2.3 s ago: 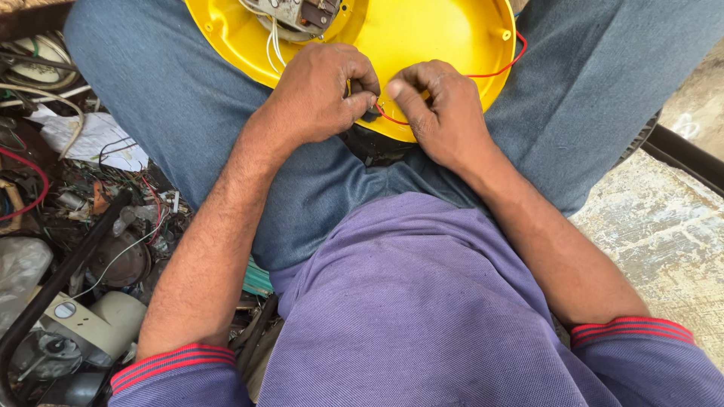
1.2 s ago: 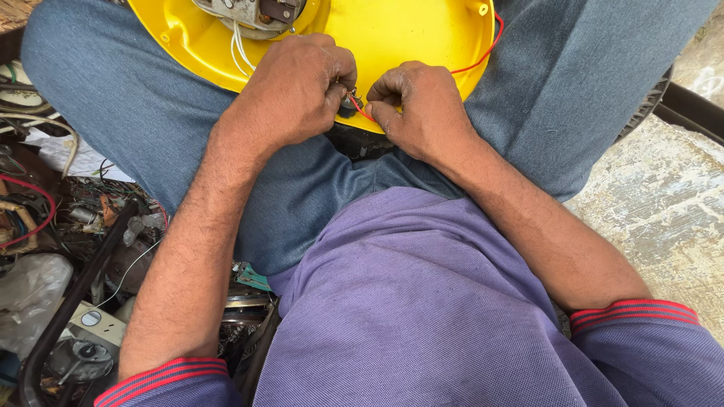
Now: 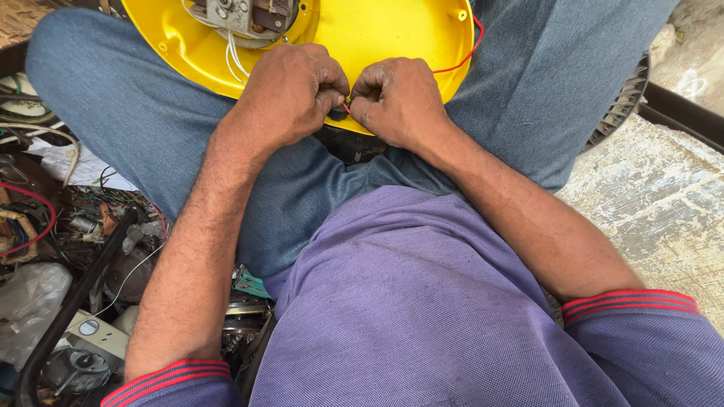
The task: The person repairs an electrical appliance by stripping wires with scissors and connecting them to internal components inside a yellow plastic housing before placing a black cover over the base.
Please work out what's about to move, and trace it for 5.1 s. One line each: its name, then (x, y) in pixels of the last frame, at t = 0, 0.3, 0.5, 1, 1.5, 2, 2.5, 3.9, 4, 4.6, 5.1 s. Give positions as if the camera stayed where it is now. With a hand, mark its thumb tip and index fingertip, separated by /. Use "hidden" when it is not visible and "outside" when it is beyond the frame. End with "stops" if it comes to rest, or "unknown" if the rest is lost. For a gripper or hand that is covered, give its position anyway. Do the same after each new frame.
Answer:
yellow plastic appliance housing: (328, 25) (334, 21) (331, 21) (330, 19) (322, 25) (322, 27) (323, 19) (366, 49) stops
red wire: (450, 69) (456, 68) (456, 69) (421, 53) (451, 55) (449, 58) (486, 43) (471, 80) (471, 84) hidden hidden
left hand: (339, 98)/(338, 91) (334, 94)/(334, 86) (330, 93)/(334, 87) (331, 93)/(334, 90) (326, 93)/(326, 70) (329, 98)/(327, 75) (338, 99)/(341, 75) (365, 106)/(369, 84) stops
right hand: (356, 105)/(361, 100) (367, 104)/(371, 97) (368, 101)/(369, 88) (358, 113)/(349, 101) (355, 93)/(360, 93) (362, 79)/(359, 65) (375, 114)/(374, 105) (400, 124)/(387, 112) (397, 125)/(384, 114) (386, 112)/(393, 106) (382, 111)/(382, 105)

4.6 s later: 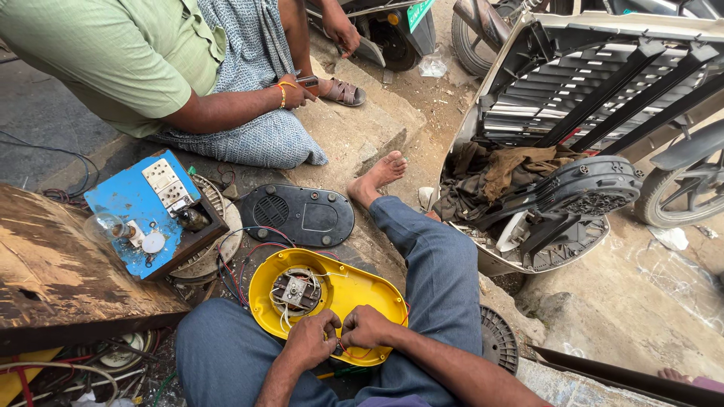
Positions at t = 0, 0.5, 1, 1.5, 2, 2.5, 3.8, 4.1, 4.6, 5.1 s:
yellow plastic appliance housing: (329, 304) (327, 305) (320, 263) (303, 299) (303, 299) (299, 297) (302, 300) stops
red wire: hidden hidden (409, 284) (393, 306) (342, 345) (379, 310) (374, 308) (374, 299) (367, 302) (378, 309)
left hand: (332, 340)/(334, 326) (333, 341)/(333, 326) (325, 307)/(326, 293) (281, 339)/(282, 319) (304, 350)/(307, 332) (316, 349)/(314, 335) (313, 350)/(313, 340) (311, 350)/(312, 334) (312, 350)/(312, 337) (313, 351)/(310, 341)
right hand: (345, 343)/(349, 339) (342, 342)/(341, 339) (340, 305)/(335, 297) (330, 336)/(323, 333) (332, 331)/(328, 322) (343, 356)/(345, 348) (323, 340)/(323, 337) (339, 336)/(330, 326) (334, 342)/(325, 332) (327, 347)/(326, 337)

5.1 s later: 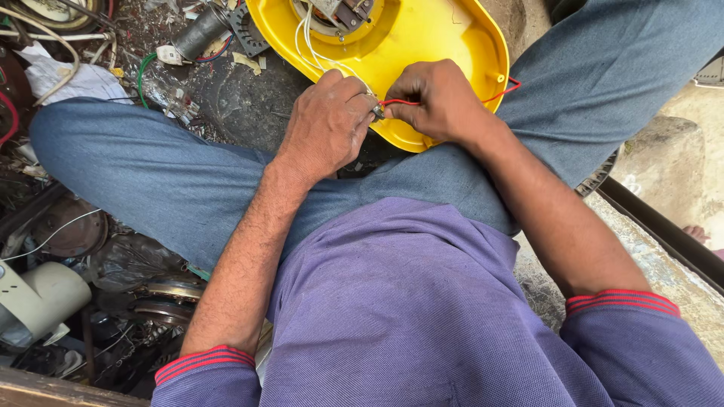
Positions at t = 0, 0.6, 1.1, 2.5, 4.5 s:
yellow plastic appliance housing: (377, 40) (374, 41) (372, 45) (367, 38) (359, 36)
red wire: (486, 101) (426, 100) (414, 103) (387, 98) (387, 98)
left hand: (369, 120)/(371, 105) (367, 121)/(369, 107) (346, 117)/(347, 88) (297, 115)/(289, 90) (268, 69)/(239, 22)
right hand: (387, 117)/(390, 103) (404, 116)/(407, 100) (415, 106)/(403, 88) outside outside

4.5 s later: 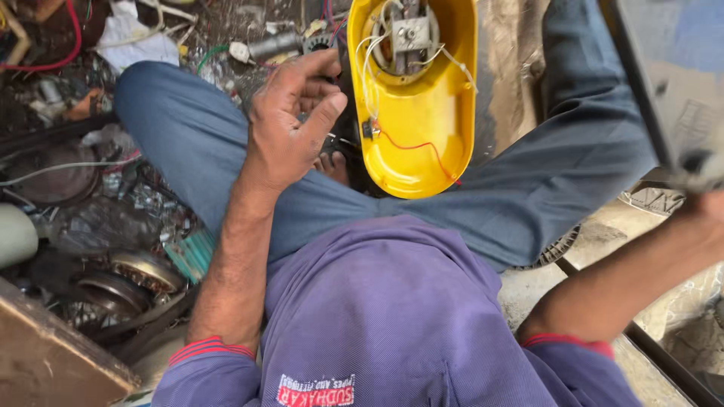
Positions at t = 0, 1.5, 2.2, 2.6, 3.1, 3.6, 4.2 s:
red wire: (428, 145) (413, 172) (433, 118) (416, 184) stops
black oval base cover: (679, 74) (710, 149) (697, 169) (593, 201) (514, 224) (506, 234) (513, 232)
blue wire: hidden hidden (543, 20) (543, 20) outside (452, 58) (527, 149)
left hand: (333, 101)/(323, 60) (458, 206)/(458, 191) (445, 22)/(439, 26) outside outside (489, 112)/(488, 110) (493, 132)/(492, 132)
right hand: outside outside outside outside/(715, 211) (628, 222)/(617, 210) (609, 253)/(607, 245) (593, 250)/(602, 235)

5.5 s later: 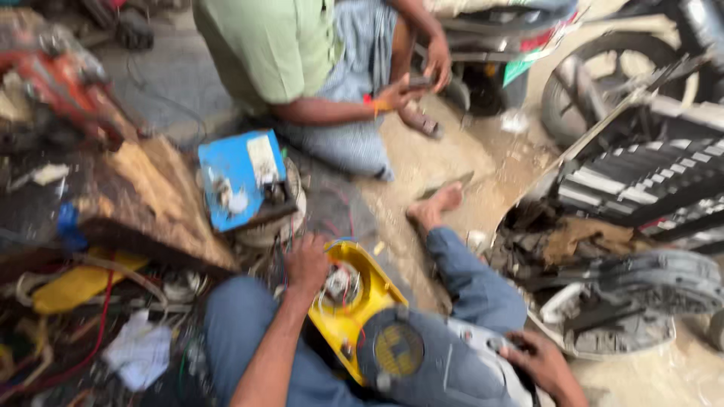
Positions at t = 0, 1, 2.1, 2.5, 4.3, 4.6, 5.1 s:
black oval base cover: (447, 364) (443, 359) (488, 343) (470, 316) (454, 270) (382, 257) (377, 240)
blue wire: hidden (352, 252) (353, 264) (350, 257) hidden hidden (340, 236)
right hand: (504, 355)/(508, 343) (502, 344)/(500, 333) (570, 326)/(545, 310) (553, 308)/(537, 297) (530, 279)/(512, 269) (453, 259)/(446, 254) (414, 219)/(405, 234)

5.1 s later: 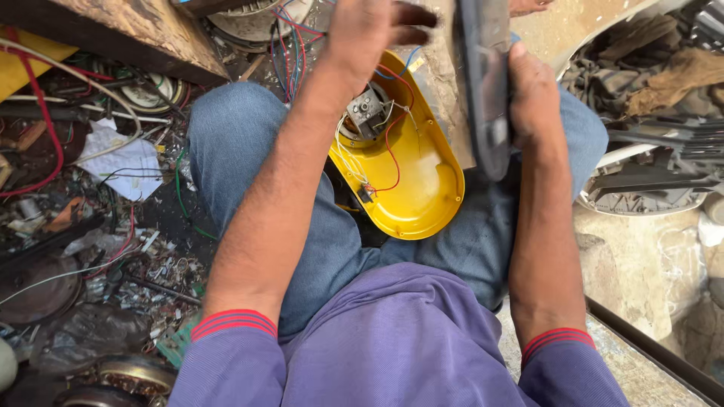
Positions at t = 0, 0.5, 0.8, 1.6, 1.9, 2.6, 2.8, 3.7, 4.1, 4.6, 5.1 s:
black oval base cover: (484, 74) (517, 57) (512, 61) (500, 63) (465, 2) (444, 71) (464, 50) stops
blue wire: (411, 55) (423, 49) (423, 64) (420, 65) (415, 75) (409, 79) (412, 78) (424, 74) (430, 87) (442, 96) (432, 104)
left hand: outside (429, 55)/(428, 49) (437, 67)/(435, 62) (436, 67)/(435, 61) (431, 77)/(429, 68) (429, 76)/(426, 74) (426, 72)/(423, 65) (431, 83)/(431, 80) (442, 85)/(443, 82) (444, 98)/(445, 92) (443, 107)/(444, 100)
right hand: (523, 50)/(495, 72) (511, 61)/(476, 77) (510, 65)/(473, 76) (500, 61)/(474, 79) (489, 36)/(486, 55) (446, 90)/(462, 90) (443, 68)/(466, 48) (449, 108)/(455, 105) (454, 105)/(458, 101) (458, 111)/(468, 101) (454, 112)/(443, 126)

